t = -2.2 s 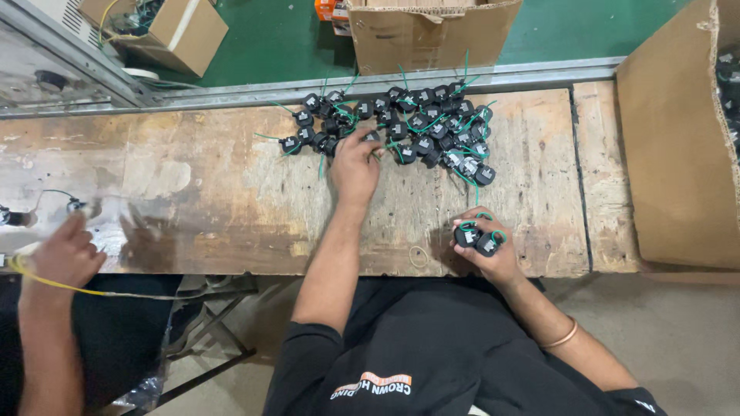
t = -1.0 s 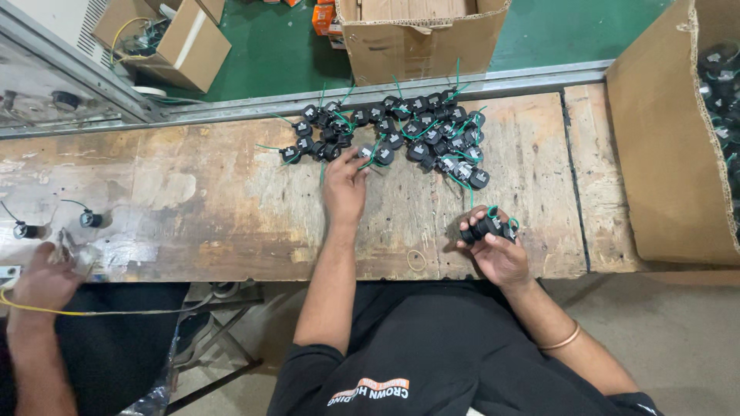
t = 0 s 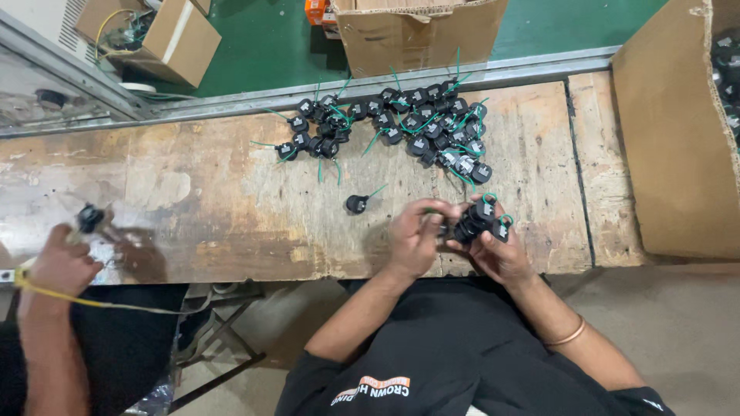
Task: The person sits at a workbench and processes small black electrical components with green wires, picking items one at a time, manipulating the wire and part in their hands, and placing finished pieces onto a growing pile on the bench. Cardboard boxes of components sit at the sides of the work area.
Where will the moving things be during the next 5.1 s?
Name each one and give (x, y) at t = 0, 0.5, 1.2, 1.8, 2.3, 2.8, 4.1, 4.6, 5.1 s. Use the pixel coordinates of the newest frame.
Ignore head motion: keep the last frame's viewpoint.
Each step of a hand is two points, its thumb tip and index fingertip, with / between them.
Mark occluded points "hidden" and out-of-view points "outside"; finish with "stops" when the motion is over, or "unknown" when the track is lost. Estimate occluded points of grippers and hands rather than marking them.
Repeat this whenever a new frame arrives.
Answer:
bunch of black components with green wires: (482, 221) (486, 226) (492, 225) (702, 229) hidden hidden hidden hidden hidden
black component with green wire: (446, 231) (464, 239) (471, 236) hidden hidden hidden hidden hidden hidden
black component with green wire: (356, 205) (356, 205) (356, 205) (374, 228) (388, 246) (450, 243) (458, 237) stops
left hand: (438, 212)/(439, 206) (458, 241)/(446, 233) (465, 239)/(460, 221) (335, 244)/(335, 236) (388, 244)/(381, 236) (442, 242)/(441, 233) (451, 221)/(456, 212) (453, 216)/(443, 214) (384, 132)/(383, 122)
right hand: (483, 236)/(477, 200) (476, 241)/(473, 213) (484, 240)/(480, 212) (647, 232)/(677, 207) unknown

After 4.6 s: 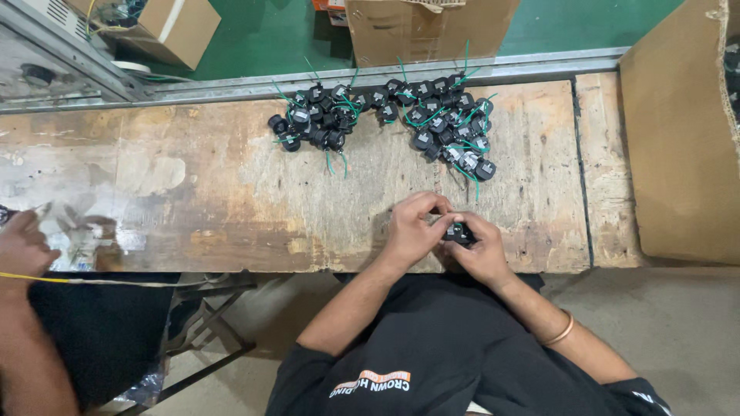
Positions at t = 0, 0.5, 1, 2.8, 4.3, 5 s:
black component with green wire: (422, 140) (422, 140) (422, 140) (420, 140) (471, 215) (470, 227)
left hand: (453, 213)/(443, 211) (386, 125)/(385, 115) (453, 208)/(455, 196) (427, 140)/(411, 120) (479, 211)/(466, 198) (362, 214)/(374, 207)
right hand: (444, 243)/(450, 220) (450, 238)/(446, 223) (446, 241)/(452, 213) (636, 216)/(640, 192) (468, 226)/(475, 203) (456, 233)/(456, 212)

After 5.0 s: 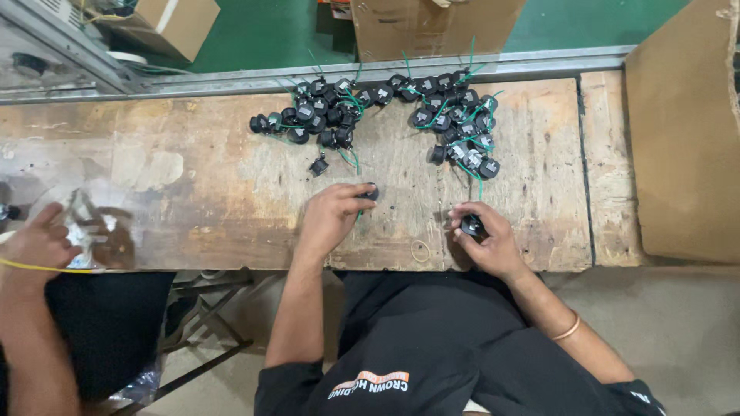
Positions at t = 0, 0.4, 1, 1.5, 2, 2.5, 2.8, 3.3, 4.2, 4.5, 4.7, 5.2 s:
black component with green wire: (472, 225) (467, 244) (467, 244) hidden hidden hidden hidden hidden hidden hidden hidden hidden
black component with green wire: (368, 193) (453, 242) (455, 243) (460, 237) hidden hidden hidden hidden hidden hidden hidden hidden
black component with green wire: (318, 166) (318, 166) (318, 166) (383, 197) (456, 231) (456, 238) (463, 252) (458, 249) (463, 258) (467, 258) (469, 254) (474, 240)
cluster of black components with green wires: (318, 112) (318, 112) (318, 112) (318, 112) (318, 112) (318, 112) (318, 112) (318, 112) (336, 127) (398, 158) (390, 159) (390, 159)
black component with green wire: hidden hidden hidden hidden hidden hidden hidden hidden hidden hidden (365, 180) (368, 199)
left hand: (363, 211)/(375, 205) (463, 228)/(462, 217) (459, 242)/(445, 234) (340, 180)/(331, 163) (450, 235)/(449, 219) (446, 236)/(455, 228) (451, 243)/(469, 242) (464, 265)/(449, 249) (332, 148)/(318, 110) (398, 197)/(384, 145) (379, 196)/(355, 154) (360, 196)/(354, 187)
right hand: (457, 231)/(457, 210) (453, 250)/(454, 227) (448, 248)/(452, 234) (448, 251)/(446, 226) (451, 249)/(452, 204) (447, 250)/(448, 224) (442, 266)/(440, 230) (436, 263)/(441, 247) (435, 272)/(438, 249) (440, 270)/(442, 246) (443, 268)/(443, 246) (445, 251)/(439, 217)

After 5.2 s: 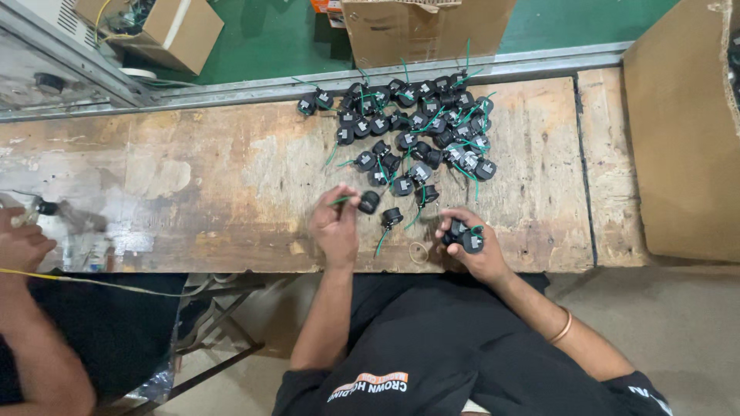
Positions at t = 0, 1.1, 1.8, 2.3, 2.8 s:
black component with green wire: (369, 202) (455, 249) (461, 223) (461, 231) (469, 224)
black component with green wire: (365, 161) (365, 161) (443, 242) (441, 247) (446, 242)
black component with green wire: (378, 176) (378, 176) (378, 176) (378, 176) (362, 200)
left hand: (362, 199)/(355, 190) (354, 174)/(345, 173) (444, 224)/(441, 218) (432, 236)/(416, 229) (375, 196)/(362, 189)
right hand: (446, 253)/(440, 218) (448, 266)/(441, 246) (458, 245)/(451, 216) (450, 256)/(448, 231) (460, 249)/(457, 222)

